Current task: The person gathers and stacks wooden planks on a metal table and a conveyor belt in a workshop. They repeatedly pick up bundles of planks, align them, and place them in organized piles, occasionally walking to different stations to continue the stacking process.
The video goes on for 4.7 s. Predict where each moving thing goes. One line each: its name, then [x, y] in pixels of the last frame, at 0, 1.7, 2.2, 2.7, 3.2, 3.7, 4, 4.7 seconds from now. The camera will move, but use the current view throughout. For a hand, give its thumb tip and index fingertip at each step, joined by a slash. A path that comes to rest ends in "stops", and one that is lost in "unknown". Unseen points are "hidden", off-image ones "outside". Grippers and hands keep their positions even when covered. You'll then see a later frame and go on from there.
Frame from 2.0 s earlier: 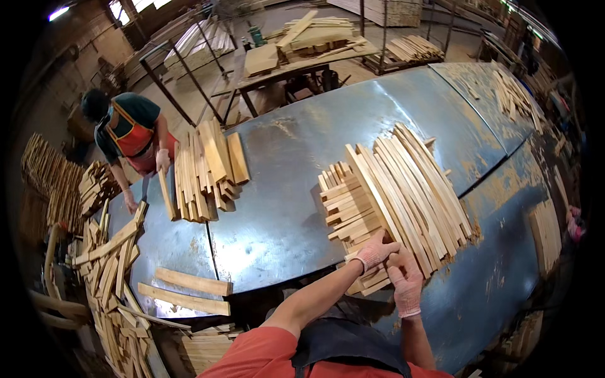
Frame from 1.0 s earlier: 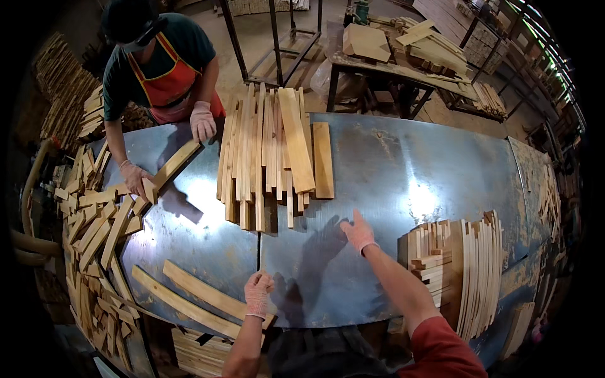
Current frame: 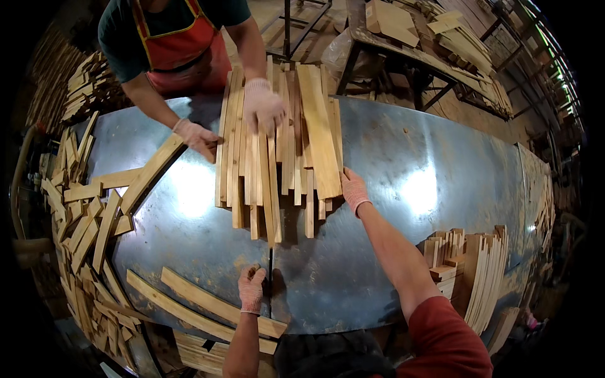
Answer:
bundle of wooden planks: [279, 151] [309, 195] [339, 276] [348, 284] [349, 290] [351, 290] [350, 292] [345, 295]
left hand: [261, 270]/[258, 266] [272, 209]/[252, 209] [292, 295]/[282, 289] [347, 309]/[332, 293] [343, 323]/[331, 301] [335, 322]/[331, 298] [339, 318]/[330, 302] [290, 339]/[286, 322]
right hand: [340, 171]/[339, 171] [361, 200]/[363, 194] [382, 279]/[384, 272] [363, 306]/[372, 291] [353, 309]/[365, 293] [351, 314]/[355, 297] [355, 310]/[355, 292] [340, 300]/[370, 275]

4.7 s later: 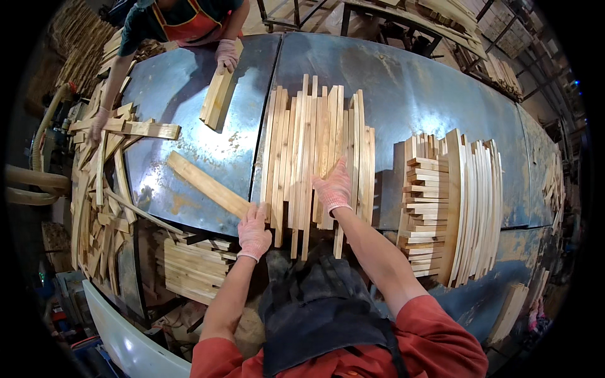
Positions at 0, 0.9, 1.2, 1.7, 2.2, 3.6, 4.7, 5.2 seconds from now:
wide wooden plank: [212, 187] [267, 140] [267, 133] [268, 138] [261, 161] stops
left hand: [266, 229]/[264, 204] [257, 205]/[256, 195] [271, 189]/[253, 173] [267, 187]/[260, 183] [317, 202]/[305, 196] [197, 295]/[191, 304] [205, 294]/[203, 294] [237, 213]/[226, 204]
right hand: [315, 177]/[346, 158] [317, 179]/[350, 159] [319, 179]/[350, 161] [320, 180]/[349, 163] [322, 200]/[339, 187] [243, 285]/[247, 276] [243, 298]/[250, 284] [345, 196]/[361, 185]

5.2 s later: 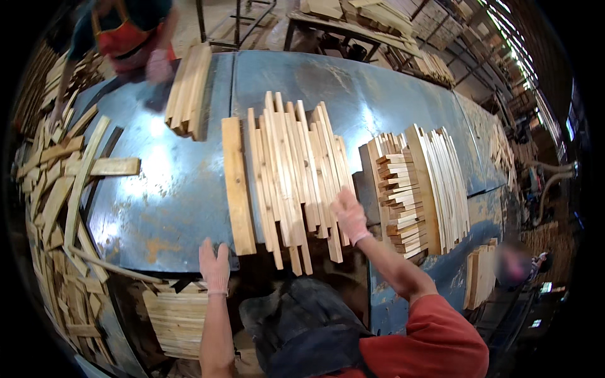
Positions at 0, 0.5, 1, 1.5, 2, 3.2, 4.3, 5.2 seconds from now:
bundle of wooden planks: [298, 180] [296, 174] [295, 175] [289, 217] [221, 336] hidden hidden hidden
wide wooden plank: [237, 186] [245, 174] [251, 168] [240, 225] hidden hidden hidden hidden
left hand: [223, 248]/[206, 240] [243, 202]/[234, 198] [260, 187]/[248, 182] [254, 237]/[245, 229] outside/[204, 361] unknown
right hand: [331, 204]/[340, 191] [354, 170]/[358, 166] [340, 177]/[336, 173] [338, 207]/[332, 206] [278, 285]/[266, 271] outside unknown

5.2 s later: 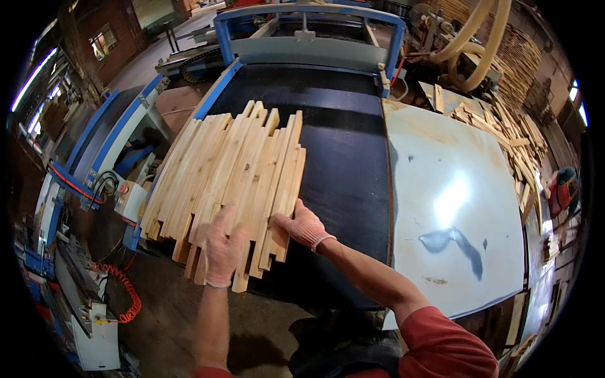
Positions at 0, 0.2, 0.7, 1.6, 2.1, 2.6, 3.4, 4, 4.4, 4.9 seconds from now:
bundle of wooden planks: [251, 189] [248, 191] [299, 159] stops
thin wooden slat: hidden hidden hidden [523, 261] [515, 240] [499, 230] [515, 224] [503, 230] [502, 226] [500, 231]
left hand: [246, 226]/[235, 206] [322, 264]/[326, 247] [435, 265]/[435, 260] [510, 281]/[511, 282] [506, 223]/[507, 216] stops
right hand: [276, 215]/[293, 207] [291, 238]/[289, 229] [416, 313]/[404, 295] [469, 318]/[461, 316] [474, 275]/[473, 276] [467, 267]/[467, 263] [481, 268]/[481, 269] [474, 281]/[472, 282] [471, 261]/[469, 262] [469, 269]/[468, 269]

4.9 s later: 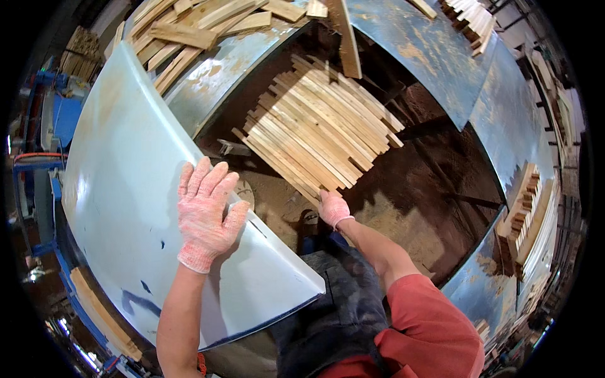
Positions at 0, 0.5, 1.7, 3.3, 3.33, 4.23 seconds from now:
thin wooden slat: [278, 167] [303, 196] hidden hidden hidden hidden
left hand: [242, 205]/[233, 177] [228, 188]/[223, 170] [359, 278]/[361, 259] [373, 364]/[373, 356] [375, 364]/[374, 356] outside
right hand: [320, 205]/[323, 200] [352, 254]/[354, 250] [346, 304]/[345, 301] [316, 349]/[312, 350] [316, 350]/[311, 351] [248, 335]/[244, 330]

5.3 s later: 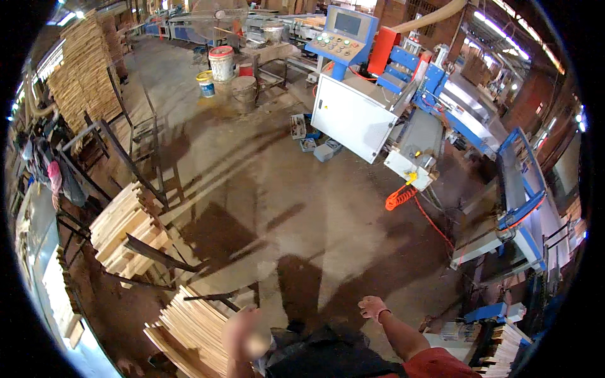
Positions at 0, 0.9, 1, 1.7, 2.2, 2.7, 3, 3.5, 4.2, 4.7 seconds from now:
left hand: [262, 318]/[255, 309] [227, 207]/[229, 212] [227, 196]/[229, 201] [197, 127]/[198, 130] [227, 106]/[228, 108] [246, 88]/[246, 91] [258, 73]/[259, 75] [297, 56]/[296, 59] [308, 60]/[306, 61] [331, 51]/[334, 54]
right hand: [357, 314]/[357, 313] [317, 190]/[316, 188] [311, 179]/[310, 178] [288, 162]/[285, 165] [292, 114]/[292, 114] [296, 95]/[297, 95] [300, 92]/[301, 94] [317, 83]/[317, 84] [342, 49]/[343, 51] [370, 47]/[376, 48]

